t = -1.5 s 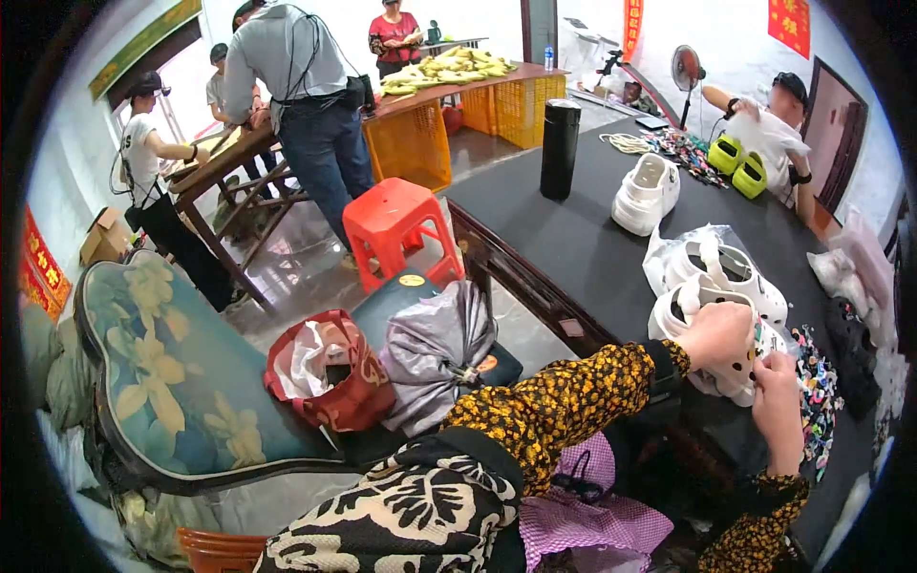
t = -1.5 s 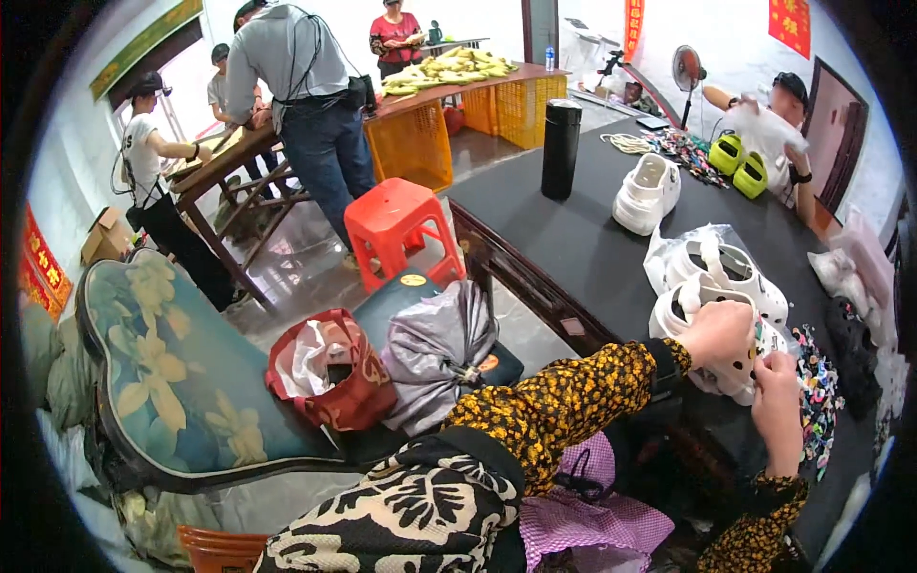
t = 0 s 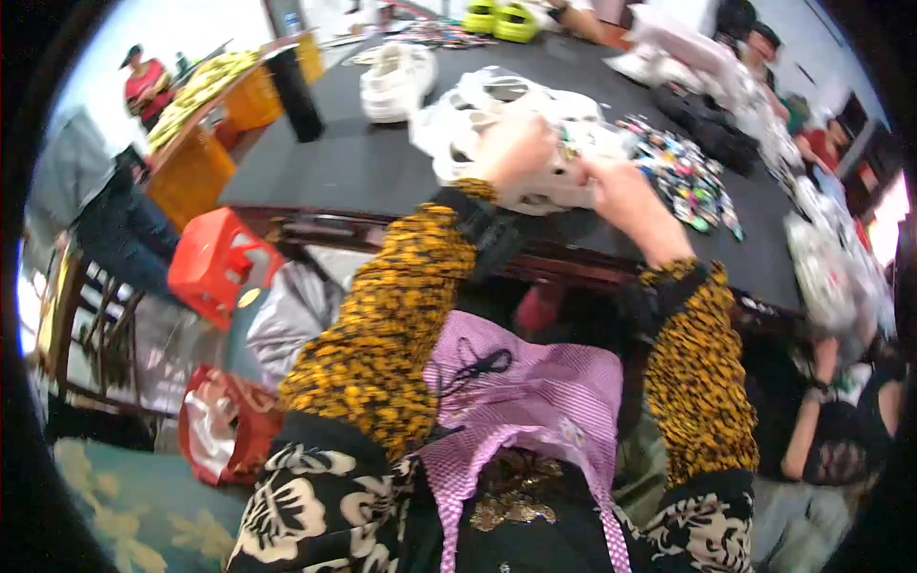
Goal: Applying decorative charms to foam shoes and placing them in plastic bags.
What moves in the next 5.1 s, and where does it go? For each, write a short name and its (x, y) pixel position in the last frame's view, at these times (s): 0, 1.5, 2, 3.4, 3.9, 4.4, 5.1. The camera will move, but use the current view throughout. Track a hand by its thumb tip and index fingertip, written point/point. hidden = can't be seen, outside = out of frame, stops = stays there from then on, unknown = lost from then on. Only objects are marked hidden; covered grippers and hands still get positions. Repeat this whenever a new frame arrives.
pair of white foam clogs with charms: (533, 146) (543, 154) (554, 150) stops
left hand: (555, 143)/(535, 139) (512, 99)/(502, 96) (507, 134)/(518, 104) stops
right hand: (598, 180)/(583, 175) (745, 133)/(734, 126) (673, 137)/(669, 131) (668, 158)/(668, 154) (669, 156)/(668, 153) (677, 146)/(672, 140) (689, 178)/(690, 169)

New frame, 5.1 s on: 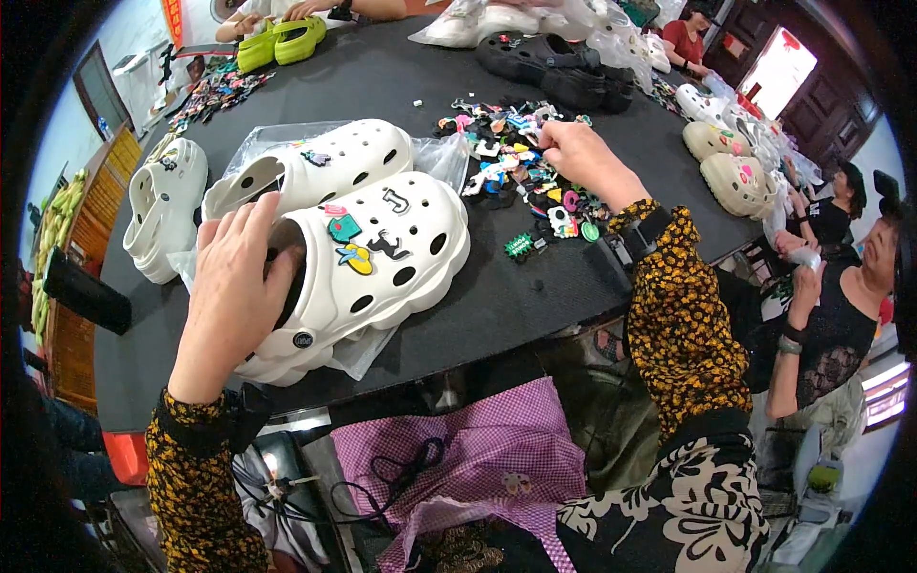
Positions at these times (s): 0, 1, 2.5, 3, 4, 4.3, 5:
pair of white foam clogs with charms: (344, 232) (337, 234) (294, 222) stops
small red shoe charm: hidden (507, 128) (349, 129) (362, 136) (339, 143) (335, 145) (346, 156)
left hand: (275, 255)/(271, 195) (282, 251)/(275, 206) (284, 278)/(274, 211) (282, 277)/(273, 211) (289, 265)/(273, 205) stops
right hand: (548, 154)/(545, 141) (509, 116)/(494, 99) (357, 122)/(346, 122) (371, 126)/(365, 126) (347, 138)/(351, 136) (346, 140)/(348, 136) (361, 152)/(361, 145)

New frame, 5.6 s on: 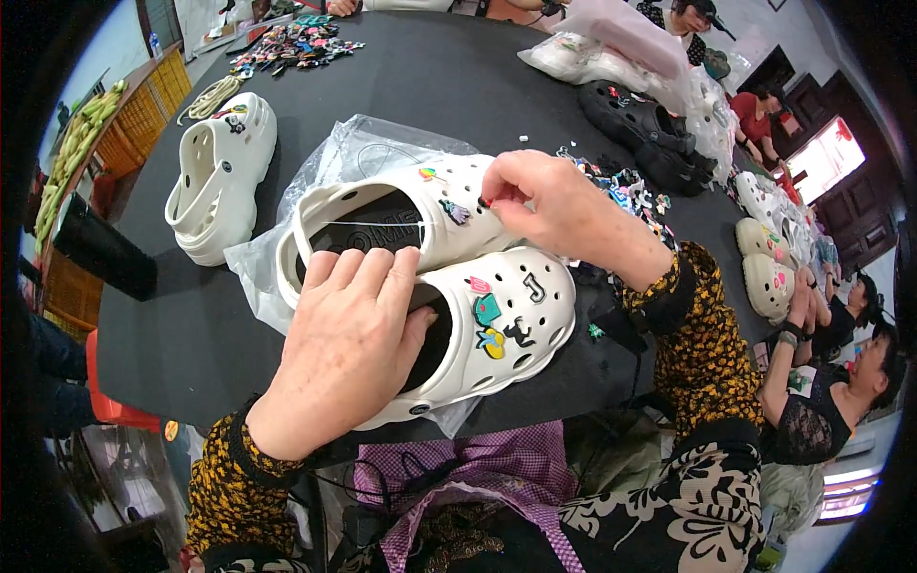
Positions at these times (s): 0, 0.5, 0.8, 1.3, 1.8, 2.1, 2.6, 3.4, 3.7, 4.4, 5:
pair of white foam clogs with charms: (437, 272) (425, 272) (422, 272) (428, 272) (418, 274) (418, 273) (417, 271) (424, 274) (420, 276) (423, 268) (424, 268)
small red shoe charm: (484, 202) (474, 200) (474, 210) (465, 184) (461, 186) (461, 183) (459, 184) (449, 196) (442, 203) hidden hidden
left hand: (409, 317)/(413, 254) (401, 318)/(404, 254) (399, 317)/(402, 255) (402, 318)/(403, 255) (402, 319)/(398, 253) (399, 321)/(398, 255) (398, 319)/(397, 251) (394, 313)/(401, 249) (394, 311)/(404, 249) (402, 296)/(398, 240) (402, 298)/(401, 243)
right hand: (499, 202)/(495, 191) (489, 199)/(488, 193) (491, 210)/(488, 203) (482, 183)/(476, 175) (479, 183)/(470, 175) (479, 181)/(470, 172) (473, 176)/(469, 171) (467, 205)/(451, 200) (475, 217)/(451, 214) (476, 202)/(455, 198) (491, 198)/(471, 197)

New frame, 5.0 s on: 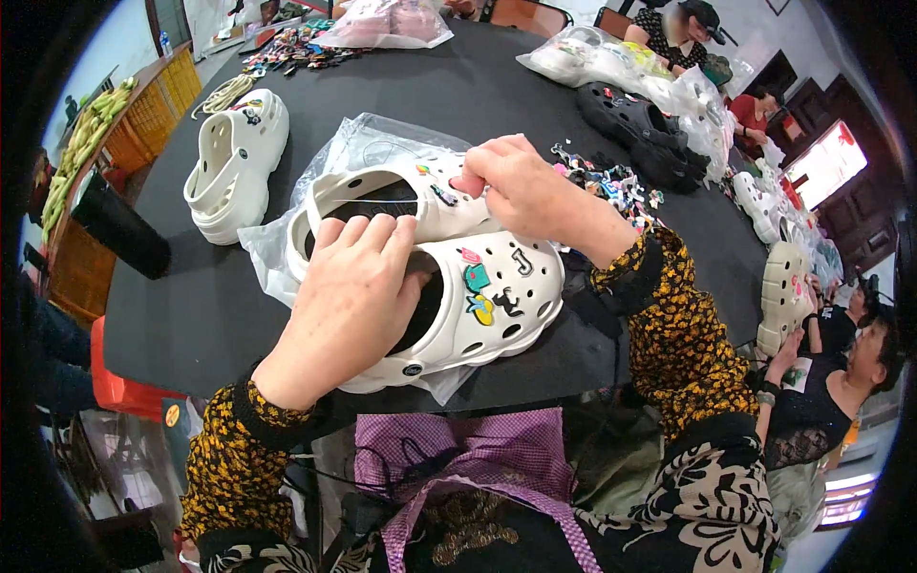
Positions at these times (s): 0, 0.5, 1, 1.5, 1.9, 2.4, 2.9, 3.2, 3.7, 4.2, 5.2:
pair of white foam clogs with charms: (430, 249) (434, 248) (443, 251) (455, 291) (430, 282) (478, 259) (559, 261) (570, 274) (547, 267) (666, 281) (666, 281)
clear plastic bag with barcode: (365, 201) (365, 201) (365, 201) (365, 201) (365, 201) (365, 201) (389, 237) (374, 243) (255, 209) (293, 219) (365, 192)
left hand: (409, 275)/(410, 223) (416, 276)/(413, 224) (410, 273)/(415, 224) (320, 234)/(319, 196) (280, 274)/(263, 236) (291, 281)/(275, 231) (330, 285)/(287, 220) (272, 243)/(261, 246) (95, 233)/(111, 214) (391, 407)/(396, 369) (317, 172)/(312, 117)
right hand: (492, 189)/(474, 187) (484, 196)/(473, 199) (507, 167)/(483, 164) (437, 236)/(418, 214) (408, 264)/(407, 247) (495, 206)/(488, 193) (572, 234)/(569, 228) (591, 252)/(590, 249) (526, 240)/(531, 231) (445, 358)/(416, 260) (588, 357)/(637, 179)

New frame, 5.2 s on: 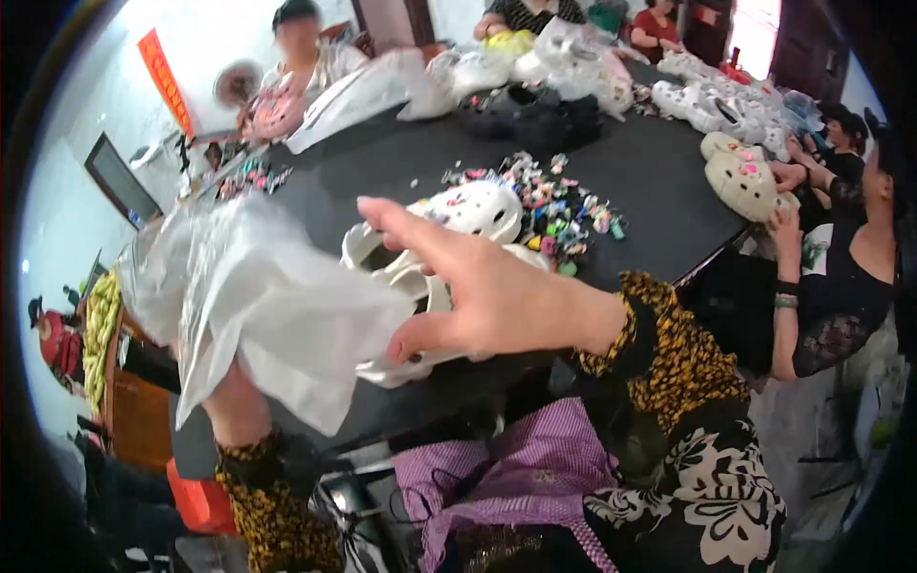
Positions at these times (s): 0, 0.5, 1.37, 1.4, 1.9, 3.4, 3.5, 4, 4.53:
pair of white foam clogs with charms: (451, 251) (451, 251) (443, 286) (444, 287) (443, 280) (445, 286) (451, 283) (436, 281) (433, 291)
clear plastic bag with barcode: (265, 301) (332, 261) (377, 320) (380, 321) (406, 325) (395, 309) (391, 314) (373, 335) (367, 281)
left hand: (226, 303)/(218, 273) (341, 338)/(273, 278) (358, 347)/(368, 323) (361, 351)/(368, 329) (399, 331)/(429, 310) (400, 338)/(396, 329) (383, 341)/(382, 312) (261, 275)/(276, 273) (284, 277)/(293, 273)
right hand: (395, 353)/(369, 205) (352, 288)/(328, 279) (448, 316)/(440, 277) (445, 320)/(437, 279) (445, 319)/(433, 279) (444, 313)/(425, 276) (442, 321)/(412, 284) (429, 327)/(424, 310) (433, 306)/(440, 294)

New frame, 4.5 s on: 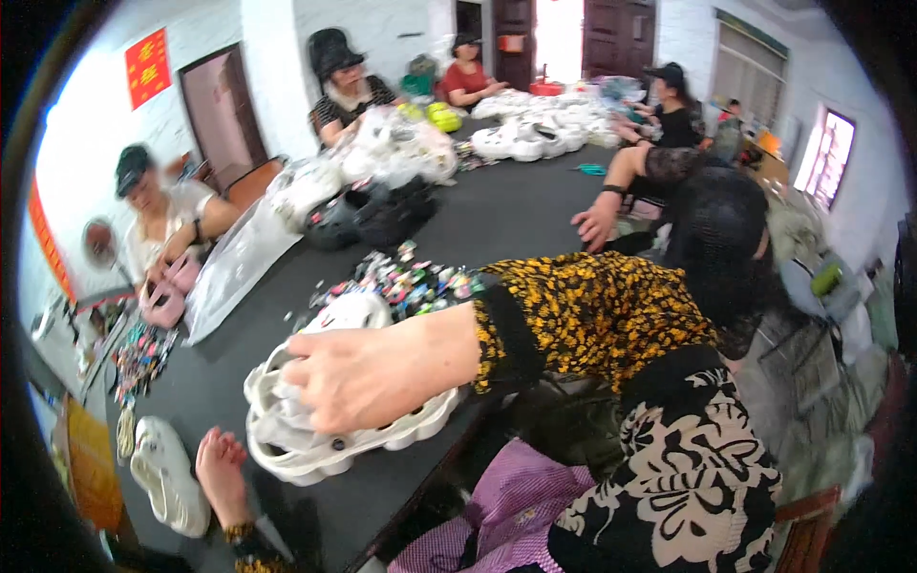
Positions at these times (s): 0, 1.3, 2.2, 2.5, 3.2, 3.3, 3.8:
pair of white foam clogs with charms: (344, 401) (276, 282) (350, 368) (351, 368) (443, 187) (476, 179) (484, 183)
clear plastic bag with barcode: (287, 413) (290, 217) (291, 368) (292, 370) (411, 141) (442, 132) hidden
left hand: (209, 434)/(215, 428) (214, 443)/(221, 439) (218, 439)/(225, 436) (220, 438)/(226, 434) (218, 439)/(227, 438) (220, 441)/(228, 440) (221, 449)/(229, 447)
right hand: (349, 414)/(351, 402) (343, 236)/(339, 226) (340, 364)/(325, 344) (351, 369)/(338, 350) (469, 164)/(468, 158) (494, 153)/(490, 149) (393, 203)/(373, 182)

